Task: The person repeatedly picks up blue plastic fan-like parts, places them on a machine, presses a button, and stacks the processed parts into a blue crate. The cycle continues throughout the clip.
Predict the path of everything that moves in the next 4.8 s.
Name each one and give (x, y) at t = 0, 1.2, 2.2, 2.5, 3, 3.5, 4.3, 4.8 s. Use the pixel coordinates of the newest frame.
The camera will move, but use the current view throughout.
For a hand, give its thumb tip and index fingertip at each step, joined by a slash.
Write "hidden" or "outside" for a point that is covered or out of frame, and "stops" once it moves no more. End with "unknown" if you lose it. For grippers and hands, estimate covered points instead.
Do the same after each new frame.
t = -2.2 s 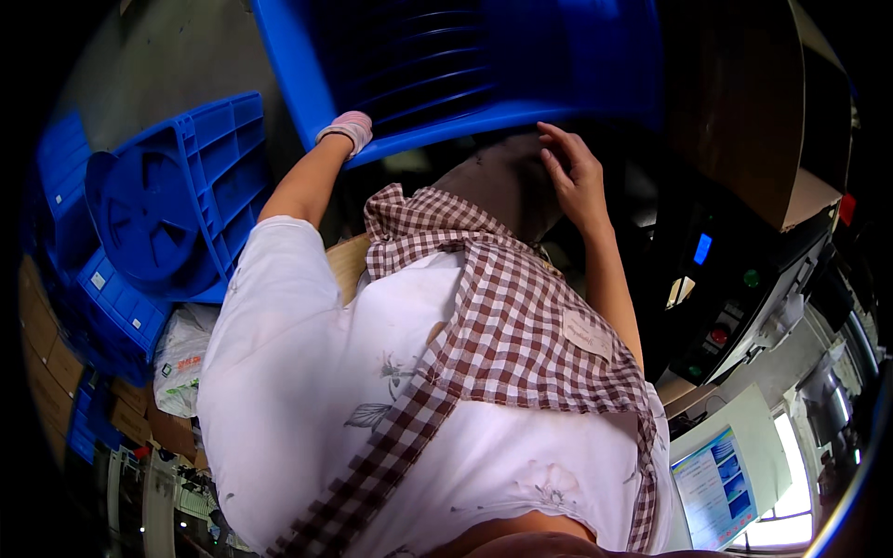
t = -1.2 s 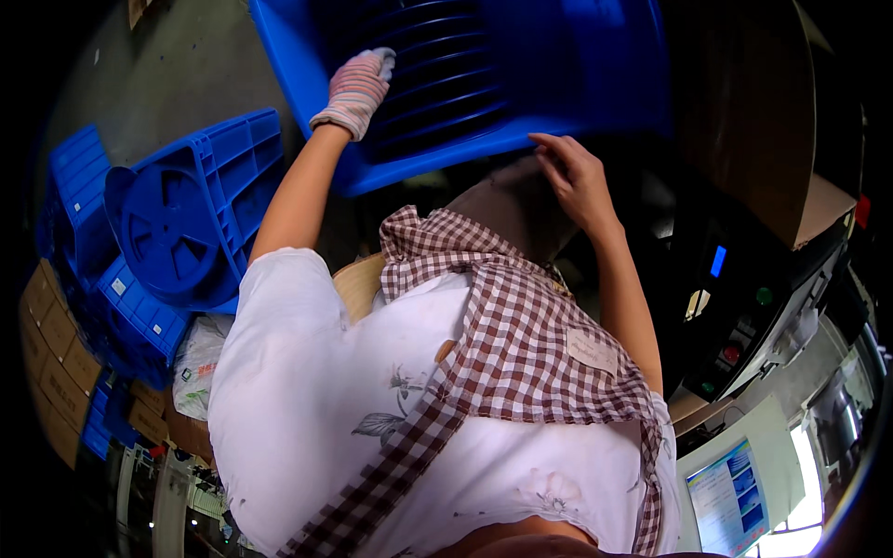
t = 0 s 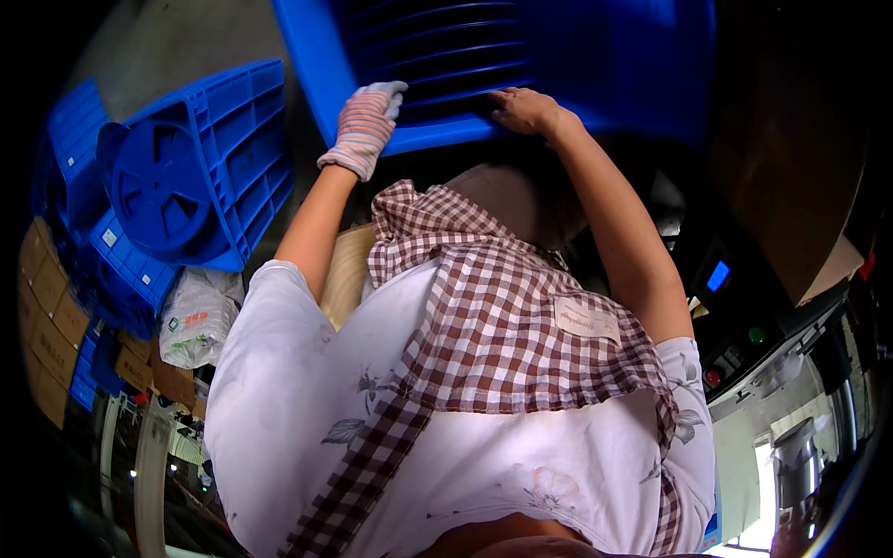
dark blue assembled plastic reel: (453, 107) (461, 101) (734, 125) (716, 118) (518, 51) (496, 50) (217, 62) (601, 96)
left hand: (400, 97)/(404, 83) (430, 107)/(424, 105) (421, 30)/(418, 33) (402, 30)/(410, 19) (295, 42)/(292, 11) (280, 35)/(267, 2) (191, 77)/(179, 39) outside
right hand: (492, 110)/(491, 92) (492, 88)/(484, 81) (787, 245)/(794, 236) (788, 191)/(795, 178) (740, 98)/(742, 86) (699, 102)/(700, 86) (571, 27)/(565, 1) (770, 95)/(763, 72)

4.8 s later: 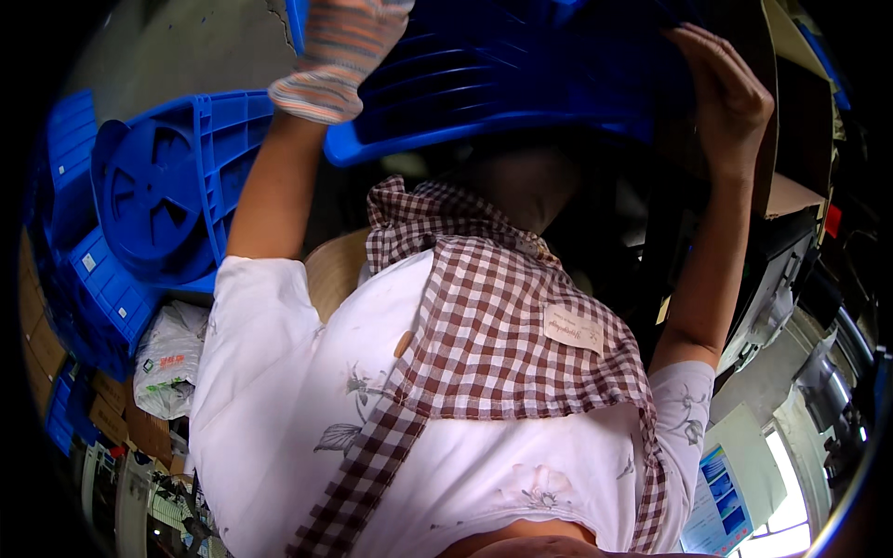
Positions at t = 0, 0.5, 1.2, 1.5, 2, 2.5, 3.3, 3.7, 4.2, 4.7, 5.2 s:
dark blue assembled plastic reel: (537, 56) (545, 78) (437, 120) (437, 120) (437, 120) (437, 120) (437, 120) (437, 120) hidden hidden hidden
left hand: outside (415, 121)/(417, 117) (444, 98)/(438, 85) (410, 130)/(403, 128) (374, 125)/(371, 117) (393, 10)/outside outside outside (570, 140)/(571, 147) (583, 367)/(591, 359) (587, 425)/(601, 404)
right hand: (680, 44)/(668, 25) (667, 94)/(656, 71) (506, 154)/(491, 128) (567, 188)/(568, 165) (562, 200)/(564, 177) (566, 218)/(569, 195) (556, 241)/(559, 225) (546, 248)/(551, 232) (571, 261)/(577, 247) (537, 425)/(545, 433) (505, 423)/(515, 427)

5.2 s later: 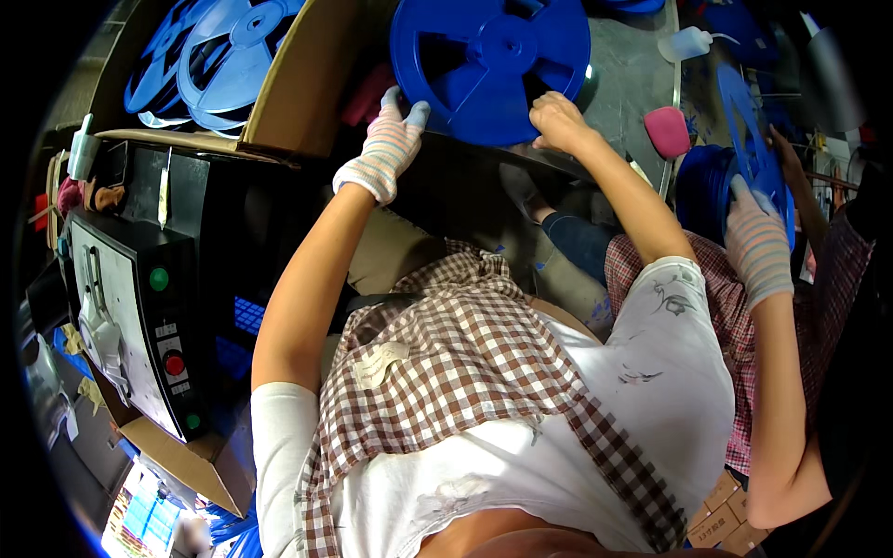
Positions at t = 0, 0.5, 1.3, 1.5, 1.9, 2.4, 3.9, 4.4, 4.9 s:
stack of blue plastic reel discs: (491, 59) (476, 67) (392, 172) (401, 183) (368, 172) (345, 182) (165, 238) (168, 508) (199, 466)
left hand: (431, 104)/(394, 87) (379, 159)/(383, 147) (341, 209)/(362, 202) (315, 212)/(331, 200) (270, 223)/(293, 185) (290, 208)/(289, 180) (225, 335)/(172, 323) (273, 510)/(262, 524) (315, 447)/(299, 446)
right hand: (539, 144)/(537, 121) (492, 145)/(497, 121) (447, 199)/(444, 184) (538, 158)/(502, 139) (613, 136)/(586, 102) (612, 131)/(579, 92) (321, 527)/(92, 193) unknown

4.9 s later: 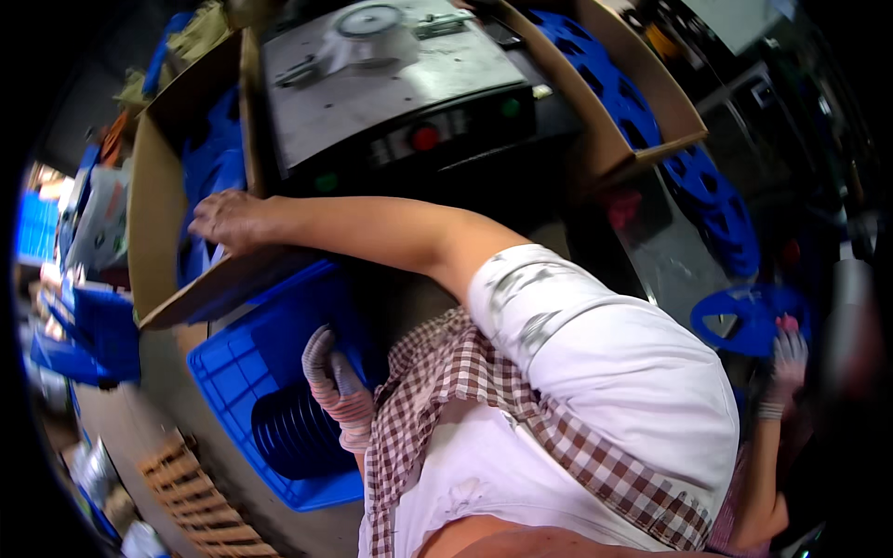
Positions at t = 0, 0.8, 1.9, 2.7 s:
stack of blue plastic reel discs: (216, 202) (261, 220) hidden hidden
single blue plastic reel disc: (751, 318) (720, 337) (153, 233) hidden
left hand: (334, 355)/(328, 335) (745, 308)/(730, 310) (191, 247)/(200, 218) (445, 275)/(443, 280)
right hand: (217, 247)/(198, 232) (682, 413)/(729, 348) (584, 307)/(584, 289) (660, 212)/(658, 208)

